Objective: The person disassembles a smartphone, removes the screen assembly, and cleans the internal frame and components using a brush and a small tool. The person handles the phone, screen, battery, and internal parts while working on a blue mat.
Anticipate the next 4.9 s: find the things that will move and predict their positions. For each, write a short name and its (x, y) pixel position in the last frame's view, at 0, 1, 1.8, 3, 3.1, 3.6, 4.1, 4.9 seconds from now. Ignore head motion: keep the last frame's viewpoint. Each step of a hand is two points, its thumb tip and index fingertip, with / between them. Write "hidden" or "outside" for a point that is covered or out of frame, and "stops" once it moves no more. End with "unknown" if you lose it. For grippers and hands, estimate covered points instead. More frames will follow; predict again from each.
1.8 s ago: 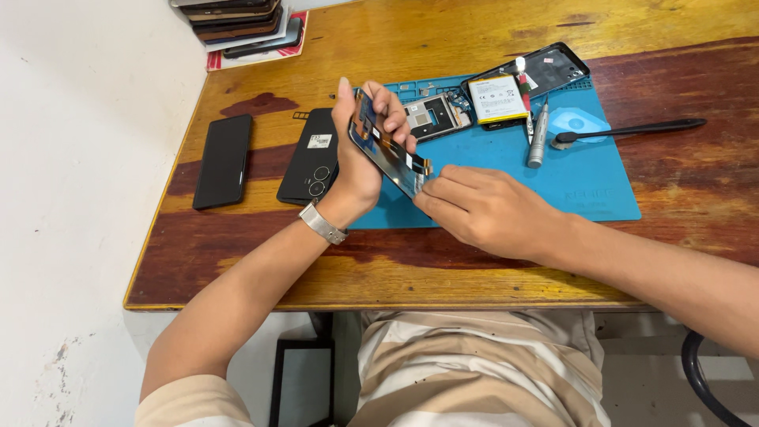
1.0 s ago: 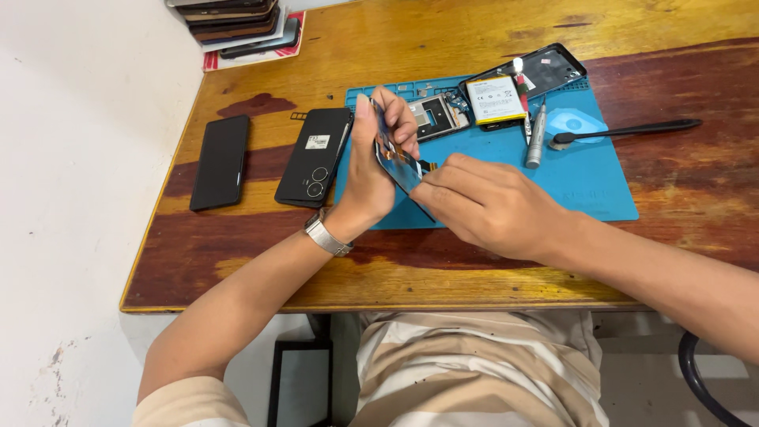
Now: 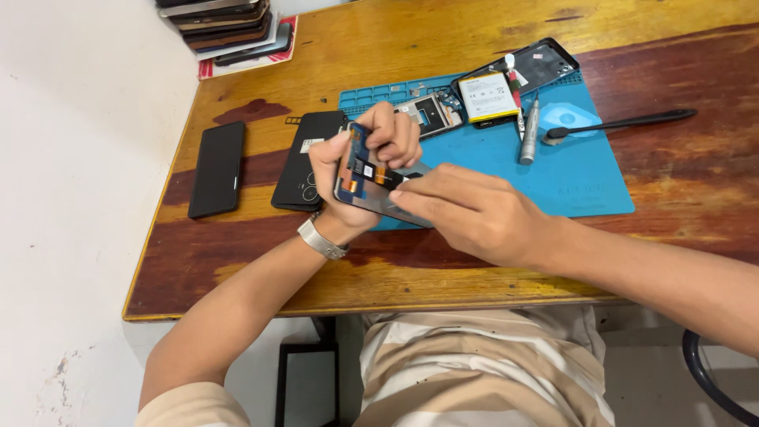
phone screen assembly: (382, 184) (404, 171) (390, 166) (354, 177) (352, 178) (346, 174) (351, 166) (304, 205)
left hand: (340, 135)/(367, 149) (343, 137)/(368, 155) (332, 129)/(359, 146) (324, 115)/(354, 139) (324, 115)/(352, 138) (322, 111)/(351, 135) (321, 98)/(353, 122) (357, 153)/(379, 116)
right hand: (426, 208)/(401, 193) (398, 221)/(401, 210) (416, 221)/(392, 200) (408, 213)/(391, 197) (410, 214)/(394, 197) (419, 219)/(410, 205) (442, 226)/(439, 216) (492, 122)/(489, 113)

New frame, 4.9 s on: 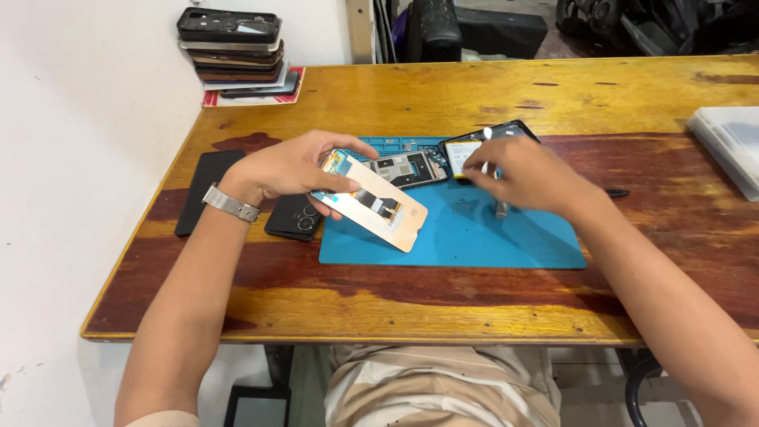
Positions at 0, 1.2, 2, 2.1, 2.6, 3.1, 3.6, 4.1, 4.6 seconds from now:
phone screen assembly: (372, 202) (377, 165) (382, 151) (375, 151) stops
black cleaning brush: (581, 191) (457, 226) (542, 182) (545, 172) (520, 184) (493, 207) (440, 224) (412, 202) (427, 187)
left hand: (358, 189)/(377, 161) (377, 190)/(368, 153) (384, 174)/(381, 143) (410, 186)/(407, 159) (430, 225)/(423, 197) (372, 197)/(380, 184) (355, 197)/(352, 185) (342, 152)/(333, 144) (351, 162)/(344, 152)
right hand: (470, 177)/(467, 170) (440, 244)/(429, 236) (523, 196)/(516, 185) (529, 185)/(528, 174) (515, 192)/(486, 172) (495, 216)/(453, 194) (445, 227)/(405, 217) (416, 208)/(379, 200) (424, 187)/(394, 180)

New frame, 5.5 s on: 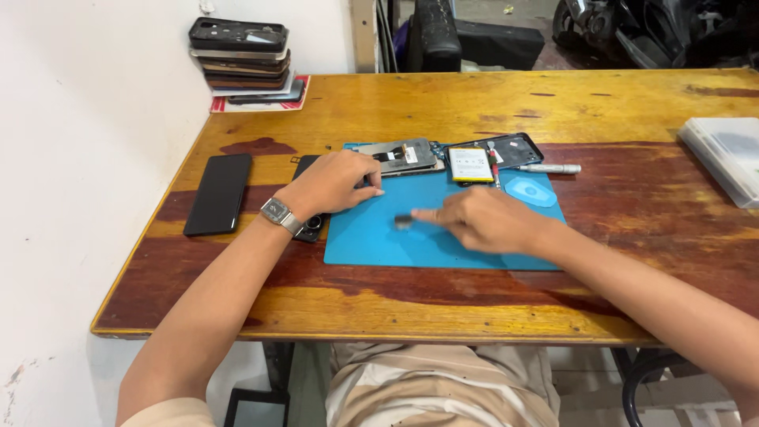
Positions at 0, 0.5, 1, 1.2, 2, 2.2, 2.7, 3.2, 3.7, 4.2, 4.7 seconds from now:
black cleaning brush: (458, 224) (456, 245) (484, 232) (478, 246) (487, 211) (472, 225) (460, 223) (446, 257) (525, 185) (480, 229) (494, 231)
left hand: (378, 194)/(371, 188) (387, 197)/(379, 191) (393, 202)/(386, 197) (395, 204)/(387, 199) stops
right hand: (460, 223)/(414, 212) (457, 247)/(413, 235) (478, 237)/(443, 219) (479, 248)/(434, 238) (482, 229)/(447, 201) (469, 236)/(428, 209) (458, 231)/(423, 213) (456, 263)/(414, 250) (507, 179)/(525, 180) (466, 231)/(492, 232) (492, 222)/(505, 224)

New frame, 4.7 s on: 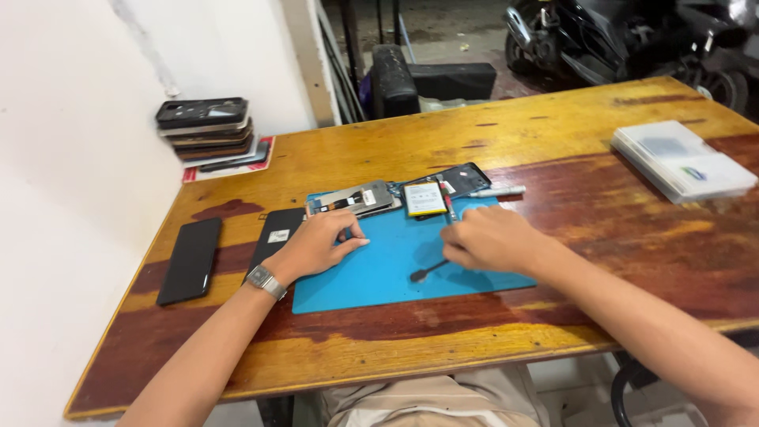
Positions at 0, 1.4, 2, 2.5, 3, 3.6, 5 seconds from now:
black cleaning brush: (457, 256) (449, 252) (437, 256) (455, 249) (516, 192) (488, 218) (495, 223)
right hand: (453, 248)/(466, 248) (437, 247)/(438, 247) (416, 249)/(435, 254) (445, 241)/(462, 243) (515, 185)/(545, 181) (487, 214)/(506, 211) (492, 217)/(518, 207)

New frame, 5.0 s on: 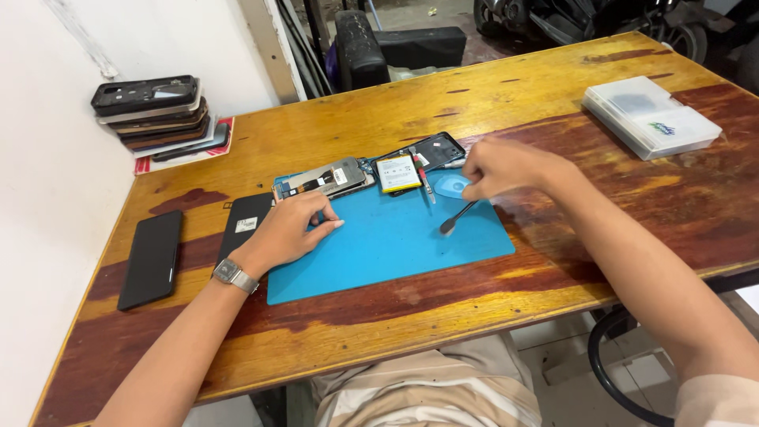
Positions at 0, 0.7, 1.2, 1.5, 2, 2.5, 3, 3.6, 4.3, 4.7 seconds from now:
black cleaning brush: (474, 200) (461, 211) (453, 197) (426, 238) (422, 245) (429, 239) (436, 242) (448, 236) (438, 226) (498, 162)
right hand: (471, 194)/(496, 182) (458, 207)/(483, 196) (444, 186)/(465, 191) (419, 224)/(442, 223) (412, 235)/(442, 234) (424, 232)/(446, 228) (430, 232)/(453, 227) (441, 223)/(463, 219) (437, 216)/(446, 216) (494, 152)/(508, 150)

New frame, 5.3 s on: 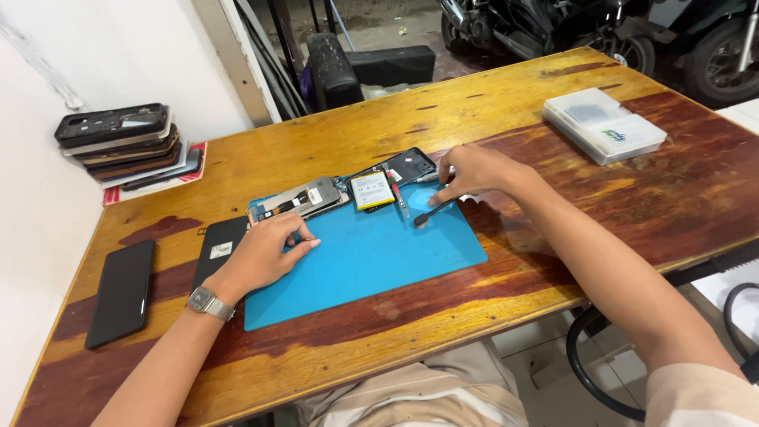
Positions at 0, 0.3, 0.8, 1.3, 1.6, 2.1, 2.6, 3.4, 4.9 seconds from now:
phone screen assembly: (294, 203) (294, 203) (294, 203) (294, 203) (294, 203) (294, 205) (340, 248) (361, 265) (363, 266)
black cleaning brush: (454, 199) (453, 202) (459, 193) (435, 211) (450, 215) (448, 218) (450, 217) (450, 216) (416, 197)
left hand: (316, 245)/(302, 243) (315, 247)/(303, 244) (314, 248)/(304, 245) (315, 248)/(304, 217) (288, 230)/(255, 184) (285, 231)/(259, 190) (310, 266)/(307, 225) (339, 307)/(324, 259) (293, 247)/(269, 206)
right hand: (436, 209)/(447, 184) (442, 206)/(453, 185) (451, 191)/(464, 187) (429, 205)/(432, 197) (426, 208)/(430, 201) (427, 210)/(431, 203) (430, 210)/(433, 202) (427, 211)/(433, 203) (420, 196)/(420, 206)

